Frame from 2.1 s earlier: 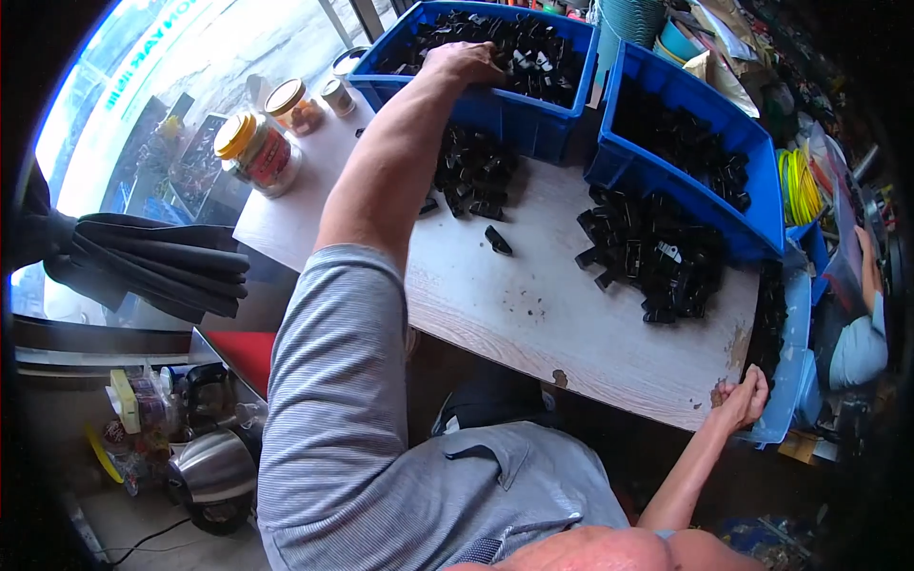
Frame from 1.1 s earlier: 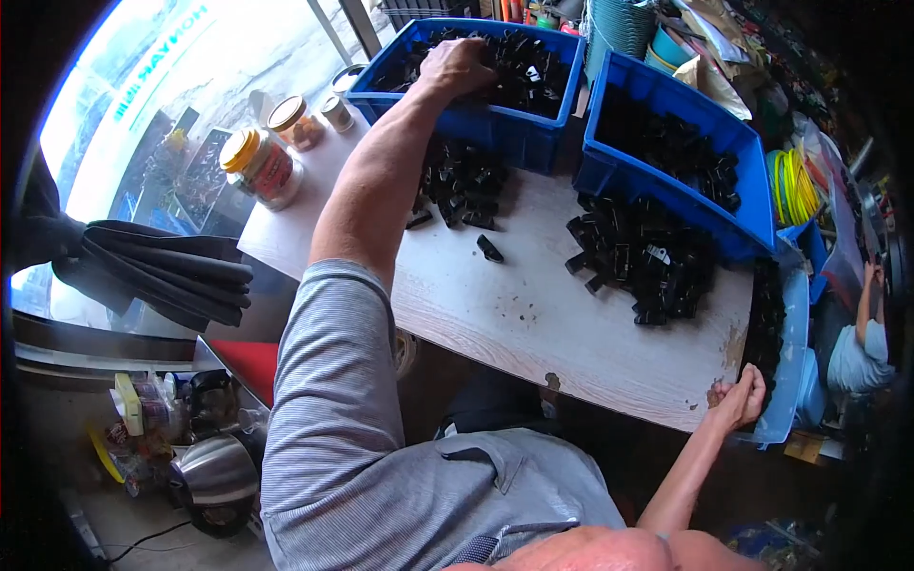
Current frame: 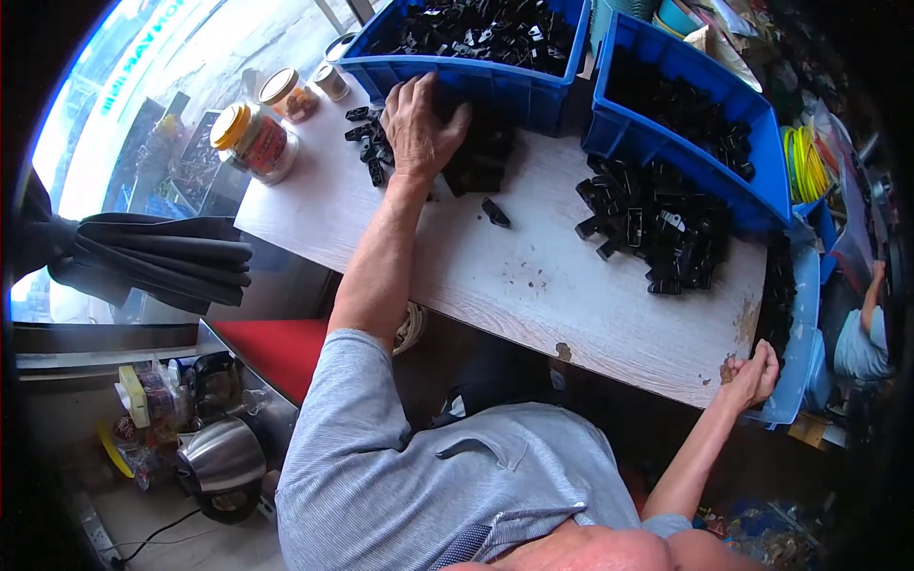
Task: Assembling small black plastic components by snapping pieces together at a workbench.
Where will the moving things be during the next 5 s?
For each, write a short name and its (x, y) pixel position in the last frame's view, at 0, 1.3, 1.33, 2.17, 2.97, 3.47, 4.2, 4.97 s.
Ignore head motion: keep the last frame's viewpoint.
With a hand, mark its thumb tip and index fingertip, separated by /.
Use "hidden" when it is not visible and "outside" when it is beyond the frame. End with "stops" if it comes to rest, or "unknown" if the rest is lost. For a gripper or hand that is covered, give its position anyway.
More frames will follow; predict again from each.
handful of black plastic parts: hidden hidden hidden outside (464, 118) hidden hidden hidden
handful of black plastic parts: hidden hidden hidden hidden hidden hidden (525, 50) (505, 9)
left hand: (464, 103)/(433, 71) (524, 54)/(532, 26) (525, 54)/(530, 26) (496, 2)/outside (485, 110)/(468, 84) (555, 73)/(549, 27) (527, 65)/(533, 40) (509, 20)/(507, 6)

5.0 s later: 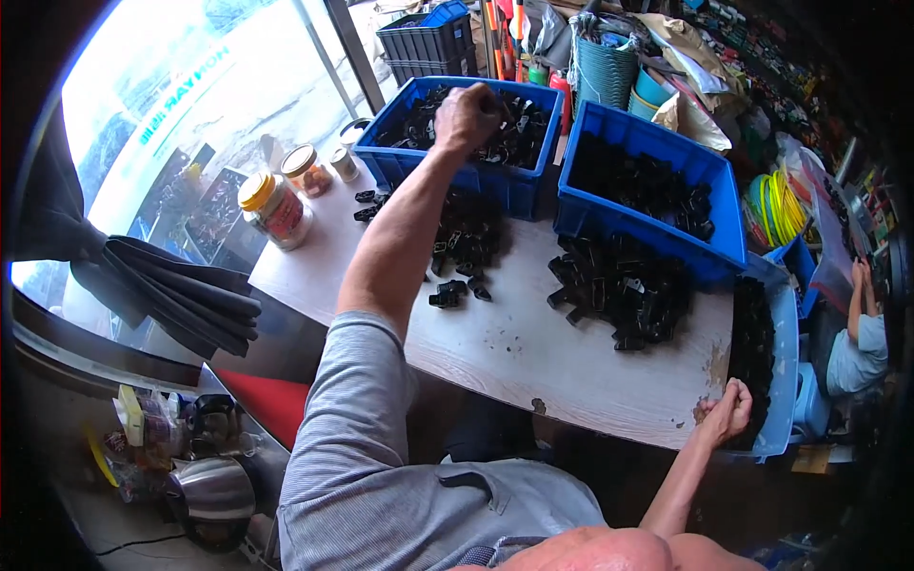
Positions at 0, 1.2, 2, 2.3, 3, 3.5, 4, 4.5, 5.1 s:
black plastic clip: (480, 291) (480, 291) (480, 291) (480, 291) (480, 291) (480, 291) (480, 291) (480, 291) (502, 304)
handful of black plastic parts: hidden hidden hidden (458, 113) (434, 98) (415, 186) (429, 198) hidden hidden
left hand: (492, 113)/(490, 100) (458, 128)/(437, 95) (454, 122)/(452, 100) (460, 124)/(458, 99) (451, 99)/(441, 95) (436, 187)/(421, 159) (445, 194)/(435, 175) (441, 242)/(444, 224) (497, 315)/(500, 291)

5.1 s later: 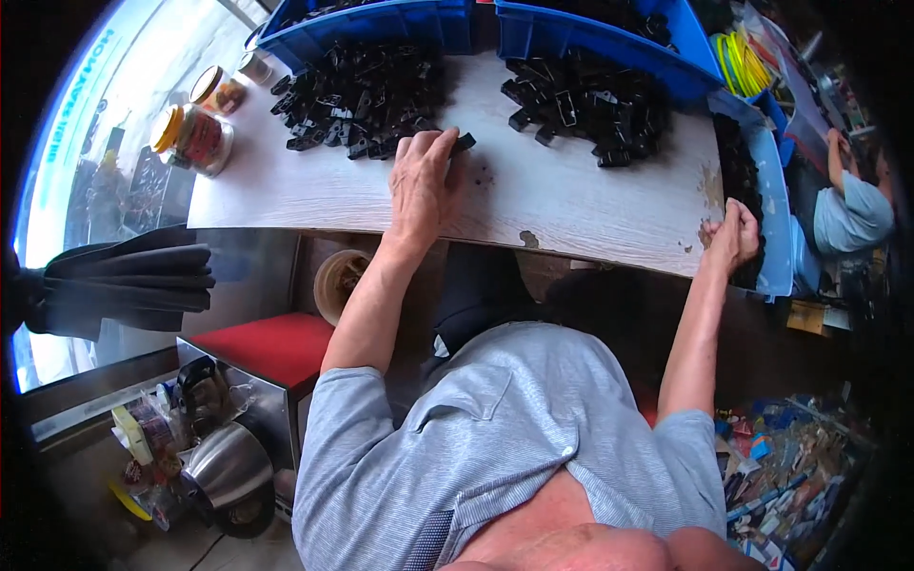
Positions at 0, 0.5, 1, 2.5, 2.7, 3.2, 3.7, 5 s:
black plastic clip: (461, 144) (488, 144) (506, 159) (581, 152) (573, 156) (550, 145) (580, 174) hidden
black plastic clip: hidden hidden (434, 130) (434, 130) (434, 130) (434, 130) (434, 130) (476, 134)
hollow black plastic shell: hidden hidden hidden (590, 169) (582, 171) (567, 171) (587, 175) hidden
left hand: (459, 157)/(456, 129) (475, 157)/(484, 127) (497, 164)/(508, 147) (571, 159)/(571, 140) (560, 168)/(567, 146) (545, 159)/(546, 135) (547, 192)/(579, 167) (474, 142)/(469, 127)
right hand: (731, 200)/(731, 200) (721, 195)/(722, 194) (629, 167)/(640, 146) (577, 169)/(581, 180) (574, 174)/(576, 185) (581, 183)/(584, 160) (581, 189)/(575, 167) (613, 127)/(619, 138)

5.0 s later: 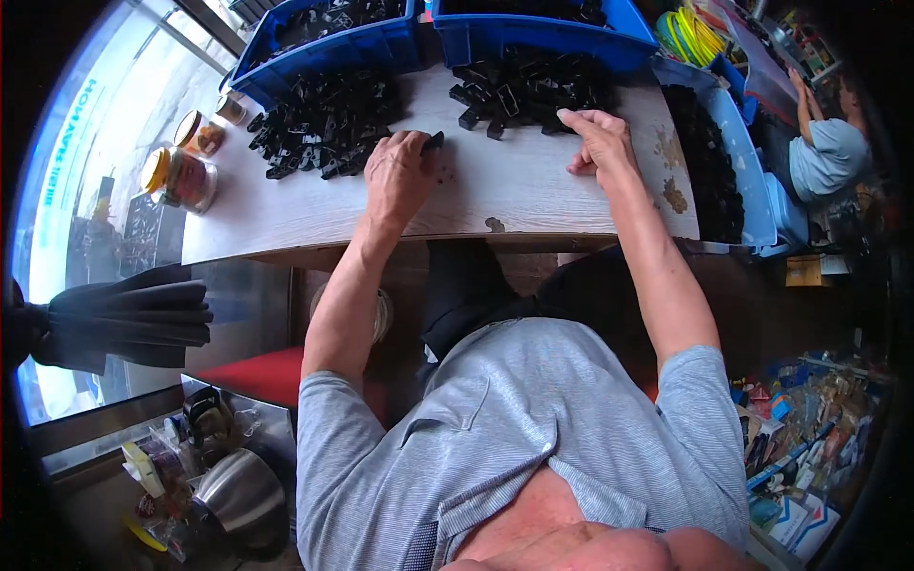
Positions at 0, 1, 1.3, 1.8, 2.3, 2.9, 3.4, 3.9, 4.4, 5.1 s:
black plastic clip: (433, 141) (523, 154) (540, 154) (545, 154) (551, 152) (555, 156) hidden hidden hidden hidden
hollow black plastic shell: hidden (540, 158) (558, 156) (559, 154) (566, 153) (564, 158) (641, 127) hidden hidden hidden
left hand: (433, 150)/(426, 137) (506, 163)/(515, 140) (517, 167)/(536, 140) (521, 155)/(536, 132) (529, 162)/(551, 139) (526, 178)/(554, 150) (367, 180)/(366, 153) (447, 190)/(475, 154) (434, 184)/(446, 142) (456, 171)/(459, 147)
right hand: (559, 112)/(568, 122) (548, 170)/(546, 150) (554, 170)/(552, 159) (553, 168)/(549, 144) (560, 165)/(553, 146) (551, 170)/(549, 152) (641, 138)/(645, 135) (597, 140)/(603, 129) (574, 135)/(581, 128) (565, 133)/(572, 135)

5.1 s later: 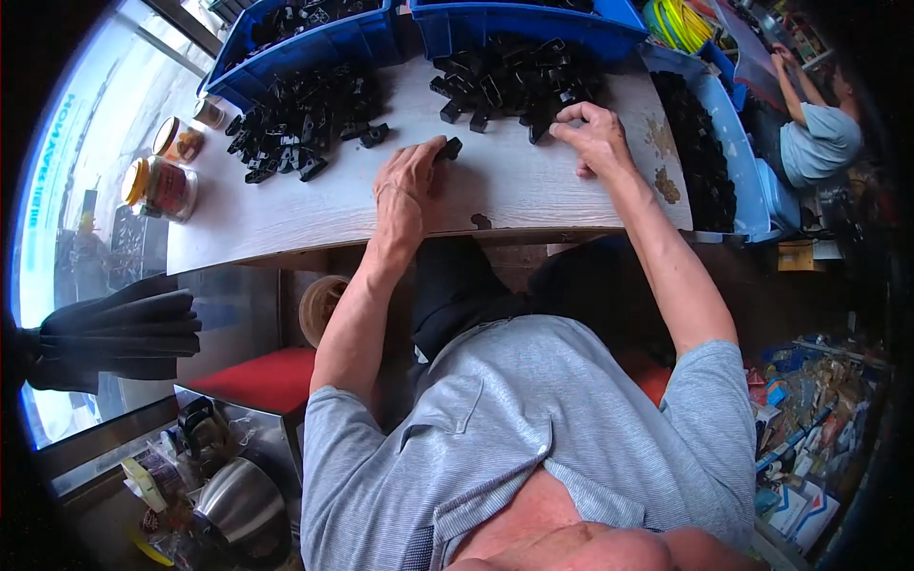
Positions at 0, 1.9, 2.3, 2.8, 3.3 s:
black plastic clip: (450, 148) (540, 148) (540, 148) (533, 149) (527, 150)
hollow black plastic shell: (573, 124) (548, 149) (548, 148) (542, 148) (536, 149)
left hand: (440, 166)/(442, 141) (509, 168)/(540, 138) (512, 168)/(538, 136) (510, 173)/(530, 138) (508, 180)/(523, 145)
right hand: (552, 123)/(559, 124) (543, 164)/(532, 140) (540, 161)/(530, 141) (534, 162)/(525, 144) (526, 163)/(521, 147)

